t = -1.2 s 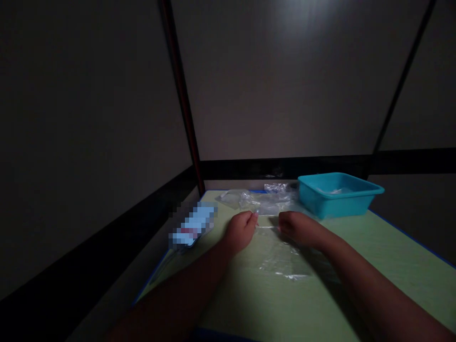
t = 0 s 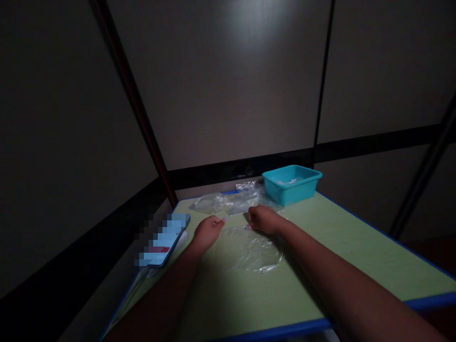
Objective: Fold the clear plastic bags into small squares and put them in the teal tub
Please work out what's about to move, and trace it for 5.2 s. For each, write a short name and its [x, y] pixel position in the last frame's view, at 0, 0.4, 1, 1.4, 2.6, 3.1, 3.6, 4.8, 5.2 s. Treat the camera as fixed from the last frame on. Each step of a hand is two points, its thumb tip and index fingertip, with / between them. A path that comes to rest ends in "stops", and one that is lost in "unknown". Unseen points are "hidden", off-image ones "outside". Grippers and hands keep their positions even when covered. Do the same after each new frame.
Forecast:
left hand: [225, 220]/[221, 228] [230, 233]/[220, 233] [228, 228]/[221, 235] [226, 224]/[218, 231] [221, 223]/[216, 232] [220, 218]/[216, 217] [242, 236]/[237, 221] [237, 232]/[232, 218] [237, 230]/[232, 216]
right hand: [250, 228]/[252, 222] [252, 227]/[253, 224] [250, 230]/[254, 226] [250, 231]/[254, 226] [238, 248]/[231, 228] [236, 257]/[229, 235] [241, 244]/[235, 216] [238, 247]/[231, 219] [237, 246]/[232, 217]

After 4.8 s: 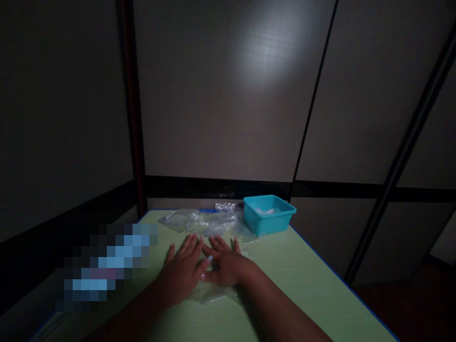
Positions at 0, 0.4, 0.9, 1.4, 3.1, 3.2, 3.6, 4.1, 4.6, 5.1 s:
clear plastic bag: [210, 275] [211, 282] [205, 281] [203, 279] [216, 275] [216, 272] [215, 269] [213, 264] [210, 259] [211, 256]
left hand: [205, 260]/[204, 241] [206, 257]/[204, 239] [197, 245]/[198, 235] [194, 255]/[191, 238] [203, 243]/[204, 255] [206, 260]/[200, 268] [201, 270]/[198, 272] [200, 243]/[196, 252] [194, 240]/[191, 249] [191, 242]/[192, 247]
right hand: [203, 279]/[203, 243] [202, 278]/[205, 241] [202, 267]/[203, 240] [220, 306]/[211, 295] [228, 276]/[223, 277] [228, 272]/[224, 272] [221, 260]/[224, 266] [225, 259]/[223, 264] [220, 256]/[222, 261] [219, 250]/[222, 255]

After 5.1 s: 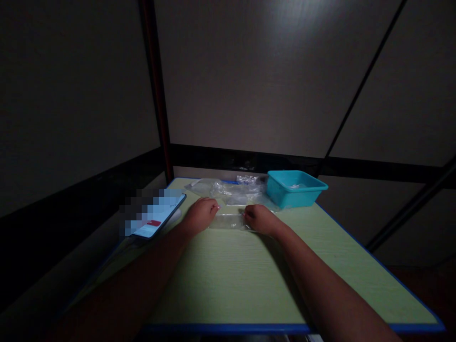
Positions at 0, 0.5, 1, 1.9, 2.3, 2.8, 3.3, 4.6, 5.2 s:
clear plastic bag: [237, 220] [237, 220] [238, 220] [238, 219] [240, 219] [243, 219] [243, 218] hidden [247, 221]
left hand: [218, 207]/[219, 211] [224, 213]/[223, 209] [232, 228]/[234, 214] [228, 217]/[231, 209] [239, 230]/[240, 217] stops

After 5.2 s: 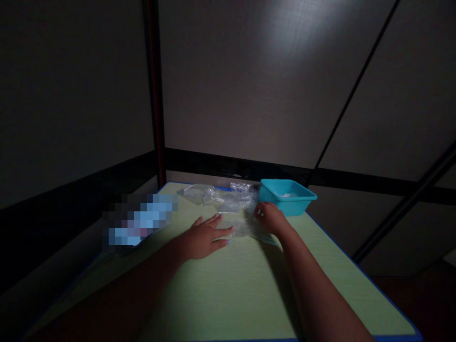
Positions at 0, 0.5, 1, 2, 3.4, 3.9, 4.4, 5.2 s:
right hand: [257, 214]/[257, 213] [260, 216]/[256, 218] [261, 216]/[258, 218] [264, 216]/[263, 218] [259, 216]/[263, 218] [255, 235]/[258, 229] [261, 236]/[253, 232] [271, 234]/[262, 237]

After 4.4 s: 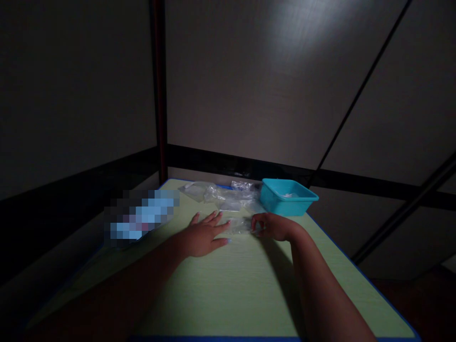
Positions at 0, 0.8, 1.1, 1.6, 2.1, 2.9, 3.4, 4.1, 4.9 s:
clear plastic bag: [237, 225] [238, 225] [239, 225] [238, 225] [236, 228] [234, 235] [236, 235] [235, 236] [234, 244]
right hand: [262, 236]/[254, 231] [272, 234]/[262, 237] [277, 234]/[270, 235] [261, 215]/[256, 214] [224, 224]/[225, 210] [230, 252]/[226, 221] [226, 231]/[224, 225] [228, 235]/[226, 232] [230, 253]/[225, 252]

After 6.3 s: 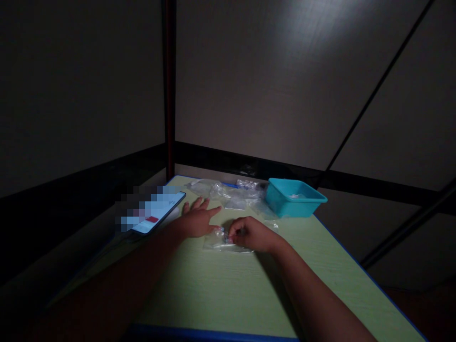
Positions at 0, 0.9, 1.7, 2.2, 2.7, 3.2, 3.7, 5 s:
left hand: [221, 230]/[221, 207] [220, 237]/[217, 207] [215, 231]/[216, 206] [224, 209]/[215, 212] [222, 230]/[210, 235] [218, 229]/[209, 232] [241, 225]/[240, 208] unknown
right hand: [231, 241]/[229, 244] [230, 249]/[223, 245] [230, 235]/[230, 240] [229, 238]/[228, 242] [226, 240]/[227, 243] [231, 232]/[235, 236] unknown

